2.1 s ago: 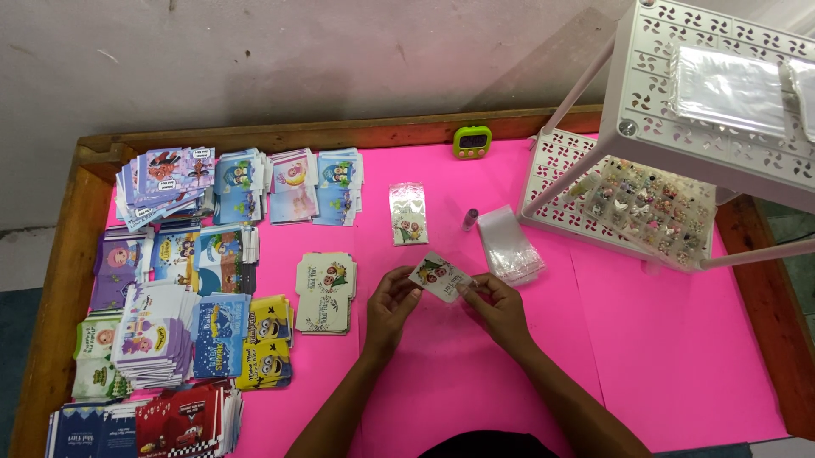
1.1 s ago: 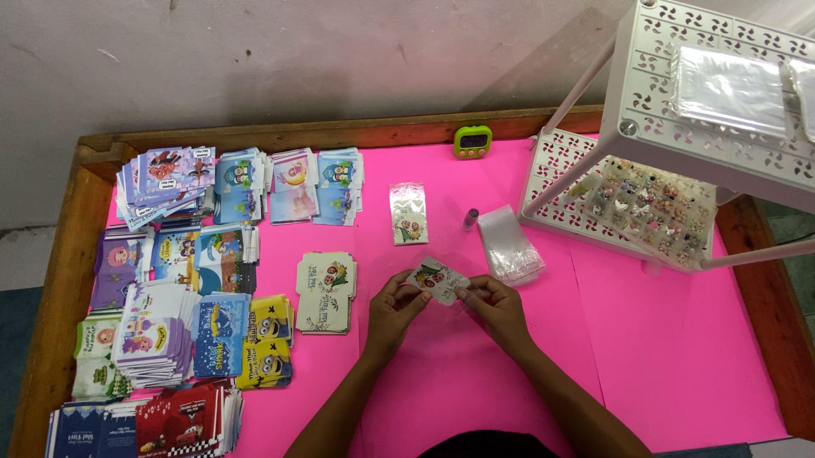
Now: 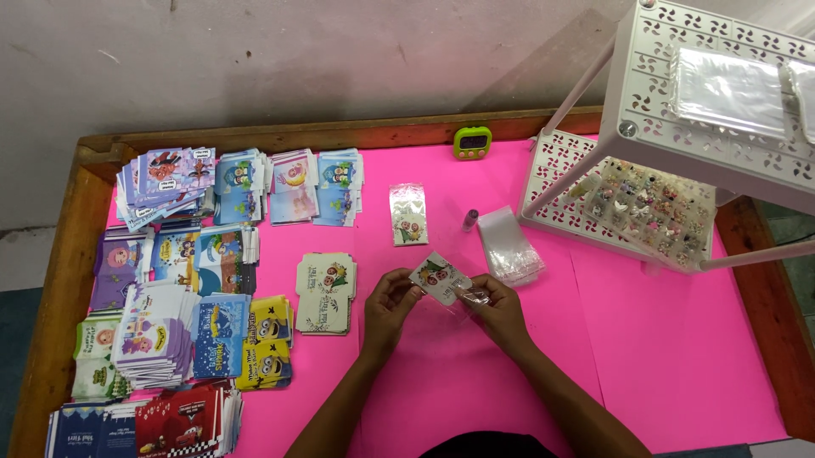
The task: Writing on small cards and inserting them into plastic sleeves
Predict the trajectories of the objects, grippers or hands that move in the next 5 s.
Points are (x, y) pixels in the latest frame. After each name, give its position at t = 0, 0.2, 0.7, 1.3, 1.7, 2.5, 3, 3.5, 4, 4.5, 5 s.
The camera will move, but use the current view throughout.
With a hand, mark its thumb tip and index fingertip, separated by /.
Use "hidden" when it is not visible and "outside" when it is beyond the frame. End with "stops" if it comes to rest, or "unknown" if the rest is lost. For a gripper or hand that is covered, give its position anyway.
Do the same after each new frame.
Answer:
illustrated card in clear plastic sleeve: (441, 279) (441, 278) (441, 281) (441, 280) (441, 279) (427, 267) (446, 281) (444, 283) (440, 281) (438, 288) (438, 289)
left hand: (419, 288)/(412, 271) (417, 287)/(412, 270) (418, 287)/(408, 271) (416, 286)/(407, 271) (415, 285)/(407, 275) (416, 288)/(408, 281) (425, 292)/(426, 282) (426, 295)/(426, 289) (423, 293)/(422, 291) (418, 289)/(418, 284) (413, 285)/(411, 281)
right hand: (459, 295)/(461, 289) (458, 295)/(461, 289) (458, 296)/(462, 289) (457, 297)/(463, 289) (458, 295)/(463, 288) (498, 268)/(467, 268) (453, 292)/(456, 295) (456, 291)/(458, 292) (449, 297)/(451, 289) (452, 301)/(454, 297) (449, 304)/(452, 299)

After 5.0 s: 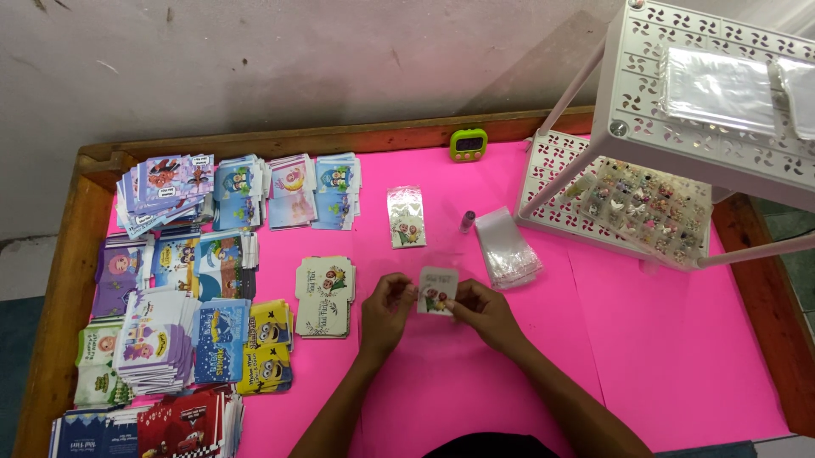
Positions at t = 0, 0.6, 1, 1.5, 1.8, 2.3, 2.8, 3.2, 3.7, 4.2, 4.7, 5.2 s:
illustrated card in clear plastic sleeve: (437, 290) (435, 301) (444, 325) (432, 317) (423, 291) (447, 290) (445, 294) (443, 285) (439, 276) (426, 265) (407, 222) (406, 220)
left hand: (411, 286)/(409, 283) (410, 295)/(411, 293) (433, 308)/(436, 305) (418, 295)/(417, 298) (399, 280)/(403, 280) (430, 296)/(419, 286) (433, 293)/(431, 292) (434, 299)/(431, 293) (431, 293)/(426, 282) (394, 282)/(399, 277) (401, 285)/(403, 279) (405, 285)/(409, 279)
right hand: (448, 305)/(451, 301) (465, 295)/(453, 284) (447, 310)/(441, 305) (451, 308)/(451, 307) (461, 290)/(462, 268) (445, 295)/(446, 294) (446, 297)/(445, 298) (448, 293)/(445, 287) (455, 290)/(453, 288) (436, 288)/(446, 273) (415, 240)/(428, 236) (412, 245)/(427, 239)

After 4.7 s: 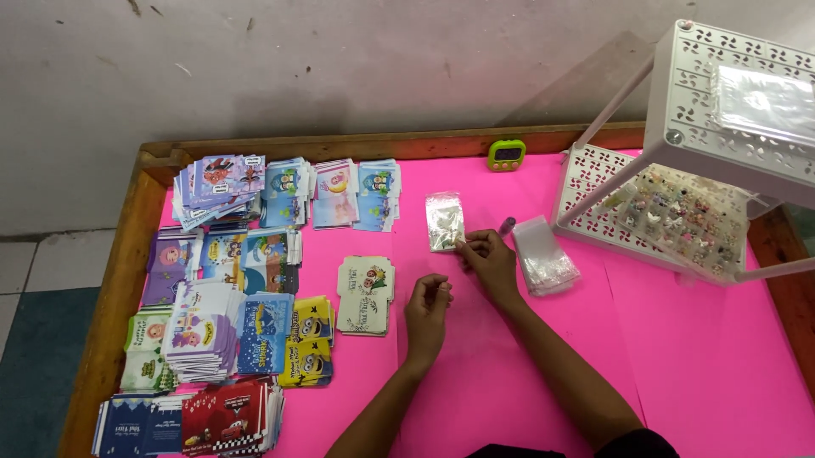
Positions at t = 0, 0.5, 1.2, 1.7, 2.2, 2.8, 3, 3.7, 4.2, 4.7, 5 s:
unfolded cream card with white back: (364, 295) (364, 295) (364, 295) (364, 295) (362, 292) (362, 294) (362, 294) (430, 308) (447, 303) (450, 292) (449, 292)
left hand: (444, 285)/(445, 279) (447, 285)/(450, 280) (432, 278)/(433, 270) (391, 285)/(370, 273) (380, 275)/(377, 275) (383, 278)/(379, 282) (386, 277)/(379, 283) (423, 278)/(415, 292) (446, 288)/(429, 285) (464, 307)/(461, 289) (455, 307)/(461, 290)
right hand: (456, 243)/(468, 240) (451, 248)/(466, 243) (446, 265)/(452, 243) (466, 300)/(468, 286) (467, 299)/(469, 287) (468, 300)/(470, 287) (468, 301)/(469, 288) (491, 281)/(477, 278) (477, 293)/(481, 290) (497, 272)/(506, 268) (496, 233)/(506, 223)

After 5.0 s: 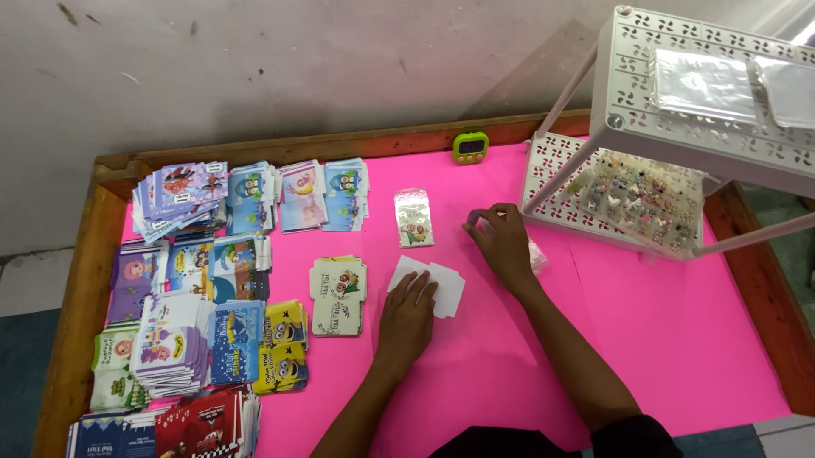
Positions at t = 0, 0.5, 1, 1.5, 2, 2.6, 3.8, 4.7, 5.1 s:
small purple glue stick: (472, 220) (458, 297) (462, 296) (461, 300) (463, 299) (445, 287) (452, 293) (483, 282) (479, 298)
left hand: (431, 301)/(435, 284) (451, 302)/(452, 291) (460, 311)/(450, 306) (459, 313)/(447, 311) (465, 314)/(456, 301) (432, 287)/(431, 278) (443, 293)/(439, 282) (440, 295)/(442, 276) (436, 300)/(444, 282)
right hand: (466, 225)/(476, 214) (456, 302)/(458, 287) (458, 303)/(463, 294) (456, 306)/(465, 297) (462, 302)/(468, 295) (461, 295)/(463, 279) (456, 305)/(456, 289) (473, 284)/(473, 273) (467, 295)/(472, 292)

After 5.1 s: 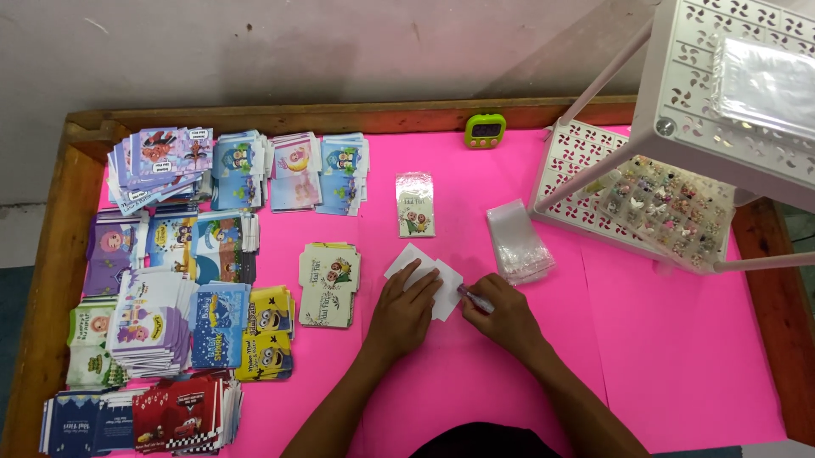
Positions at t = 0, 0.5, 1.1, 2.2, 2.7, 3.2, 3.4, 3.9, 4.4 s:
small purple glue stick: (476, 299) (476, 298) (460, 281) (457, 325) (453, 332) (446, 274) (452, 278) (471, 295) (473, 296)
right hand: (463, 297)/(470, 294) (465, 298)/(471, 296) (449, 279)/(456, 276) (447, 326)/(451, 321) (439, 330)/(443, 328) (437, 273)/(445, 269) (442, 278)/(449, 273) (458, 297)/(467, 291) (459, 298)/(468, 292)

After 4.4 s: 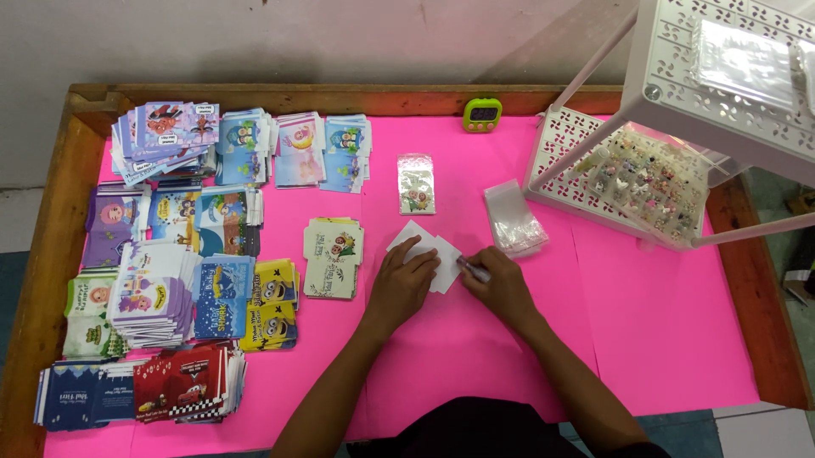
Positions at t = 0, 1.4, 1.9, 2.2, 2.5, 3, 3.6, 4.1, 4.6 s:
small purple glue stick: (474, 268) (470, 265) (475, 267) (456, 299) (456, 254) (445, 242) (451, 303) (456, 301) (452, 247)
left hand: (431, 270)/(437, 262) (431, 271)/(436, 262) (432, 271)/(437, 262) (432, 272)/(431, 249) (431, 271)/(427, 244) (430, 273)/(424, 243) (432, 274)/(426, 245) (431, 274)/(428, 247) (432, 274)/(430, 251)
right hand: (460, 271)/(469, 265) (457, 266)/(465, 259) (464, 267)/(471, 262) (445, 298)/(450, 292) (447, 255)/(454, 252) (435, 241)/(442, 237) (442, 301)/(448, 301) (443, 303)/(449, 297) (443, 246)/(449, 242)

